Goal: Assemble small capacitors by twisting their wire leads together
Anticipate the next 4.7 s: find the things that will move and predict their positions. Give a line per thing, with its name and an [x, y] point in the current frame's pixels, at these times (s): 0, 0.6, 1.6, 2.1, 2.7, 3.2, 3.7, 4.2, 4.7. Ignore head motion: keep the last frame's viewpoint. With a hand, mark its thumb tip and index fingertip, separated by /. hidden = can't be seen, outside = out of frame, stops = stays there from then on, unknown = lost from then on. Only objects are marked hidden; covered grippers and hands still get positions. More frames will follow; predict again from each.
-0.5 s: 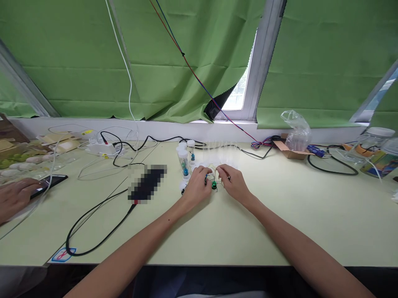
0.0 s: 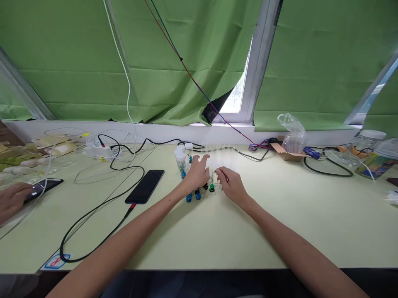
green metallic component with wire leads: [211, 188] [212, 188] [212, 188] [211, 189] [212, 188] [212, 185] [225, 167] [222, 170] [219, 174]
clear plastic tube: hidden [209, 159] [206, 161] [204, 170] [200, 174] [203, 172] [207, 175] [207, 180] [208, 182]
left hand: [207, 168]/[209, 157] [211, 165]/[211, 154] [209, 158]/[211, 150] [204, 174]/[212, 164] [206, 175]/[202, 158] [205, 175]/[205, 162] [206, 179]/[210, 166] [209, 182]/[214, 169] [210, 184]/[216, 171]
right hand: [218, 171]/[217, 179] [218, 171]/[215, 179] [214, 176]/[211, 178] [212, 179]/[211, 180] [213, 178]/[213, 181] [215, 174]/[216, 177] [238, 156]/[239, 160] [235, 157]/[235, 162] [230, 160]/[232, 162]

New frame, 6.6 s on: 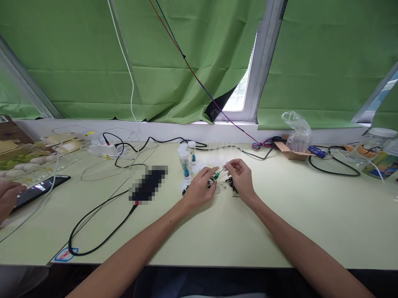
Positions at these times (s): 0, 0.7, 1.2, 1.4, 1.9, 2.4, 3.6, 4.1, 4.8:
green metallic component with wire leads: [216, 176] [214, 177] [214, 178] [213, 177] [212, 178] [211, 179] [209, 180] [206, 181] [208, 186]
left hand: [215, 182]/[221, 168] [214, 181]/[220, 168] [213, 182]/[219, 168] [213, 182]/[219, 169] [213, 182]/[219, 169] [212, 182]/[219, 170] [212, 180]/[220, 168] [208, 182]/[217, 171] [209, 187]/[221, 179]
right hand: [227, 163]/[229, 165] [231, 160]/[232, 165] [230, 161]/[231, 166] [230, 162]/[231, 167] [229, 163]/[230, 168] [229, 163]/[230, 169] [226, 165]/[228, 171] [222, 174]/[221, 176] [223, 184]/[223, 185]

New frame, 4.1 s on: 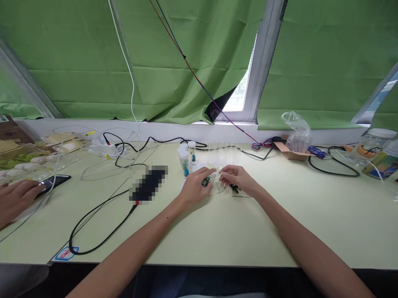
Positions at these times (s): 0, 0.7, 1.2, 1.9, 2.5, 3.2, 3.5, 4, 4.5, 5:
clear plastic tube: [211, 178] [213, 185] [215, 187] [210, 178] [207, 171] [208, 172] stops
left hand: [208, 182]/[217, 171] [208, 187]/[221, 179] [209, 189]/[222, 182] [208, 182]/[217, 171] [214, 173]/[208, 166] [217, 177]/[212, 171] [216, 177]/[211, 169] [215, 174]/[209, 165] [215, 175]/[209, 165] [216, 176]/[214, 170]
right hand: [222, 174]/[221, 176] [222, 184]/[223, 185] [219, 188]/[225, 187] [222, 172]/[223, 177] [220, 177]/[220, 179] [221, 188]/[217, 188] [219, 193]/[218, 193] [219, 191]/[219, 195] [220, 188]/[219, 193] [219, 182]/[221, 185]

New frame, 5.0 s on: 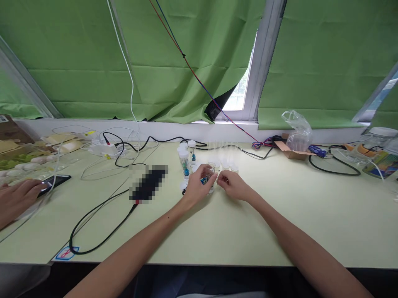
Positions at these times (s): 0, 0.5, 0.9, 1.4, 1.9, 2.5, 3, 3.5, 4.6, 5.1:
green metallic component with wire leads: [204, 180] [205, 180] [206, 181] [206, 181] [206, 182] [207, 177] [217, 184] stops
clear plastic tube: [210, 173] [211, 175] [211, 176] [211, 177] [212, 177] [212, 172] [217, 180] stops
left hand: [216, 175]/[214, 170] [215, 176]/[216, 166] [215, 177]/[217, 167] [216, 178]/[217, 167] [217, 178]/[218, 168] [217, 175]/[215, 165] [219, 176]/[216, 172] [218, 179]/[218, 170] [190, 174]/[186, 180] [179, 183]/[184, 181]
right hand: [220, 181]/[222, 185] [227, 161]/[228, 167] [230, 160]/[230, 165] [225, 165]/[228, 171] [219, 168]/[223, 172] [226, 162]/[228, 169] [225, 163]/[222, 170] [217, 173]/[217, 169] [215, 177]/[218, 169] [215, 178]/[218, 166]

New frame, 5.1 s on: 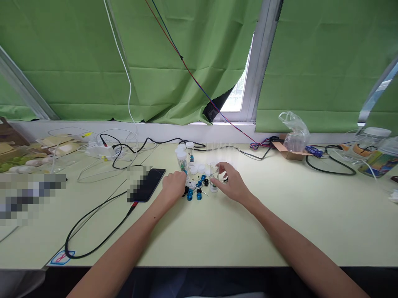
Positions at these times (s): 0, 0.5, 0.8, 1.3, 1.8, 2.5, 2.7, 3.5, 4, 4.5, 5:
white plastic cap: hidden hidden hidden hidden [202, 165] [201, 167] [199, 166] [196, 172] [196, 172] [196, 173] hidden
left hand: [177, 184]/[182, 183] [182, 185]/[183, 186] [180, 185]/[182, 184] [193, 171]/[195, 172] [202, 161]/[206, 163] [199, 161]/[203, 167] [198, 161]/[201, 170] [202, 166]/[203, 174] [202, 166]/[201, 176] [200, 167]/[200, 177] [199, 168]/[200, 177]
right hand: [213, 179]/[216, 167] [213, 179]/[216, 168] [213, 179]/[215, 169] [212, 183]/[213, 172] [211, 183]/[210, 174] [211, 185]/[208, 173] [212, 184]/[207, 172] [210, 186]/[206, 174] stops

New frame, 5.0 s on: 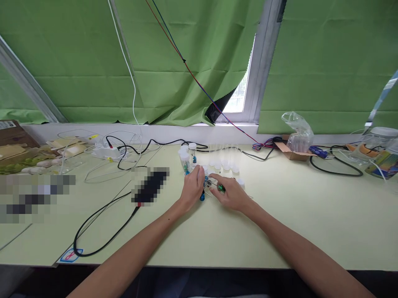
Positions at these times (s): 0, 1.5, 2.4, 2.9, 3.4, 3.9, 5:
white plastic cap: hidden hidden [202, 171] [201, 173] [202, 174] [201, 175] [220, 166]
left hand: [202, 169]/[203, 178] [200, 169]/[203, 177] [198, 164]/[205, 174] [210, 170]/[207, 176] [207, 171]/[207, 176] [207, 171]/[206, 177] [213, 176]/[210, 170]
right hand: [212, 189]/[208, 177] [210, 189]/[207, 177] [211, 188]/[208, 178] [211, 187]/[208, 178] [211, 189]/[207, 179] [211, 189]/[208, 180] [216, 176]/[219, 165]

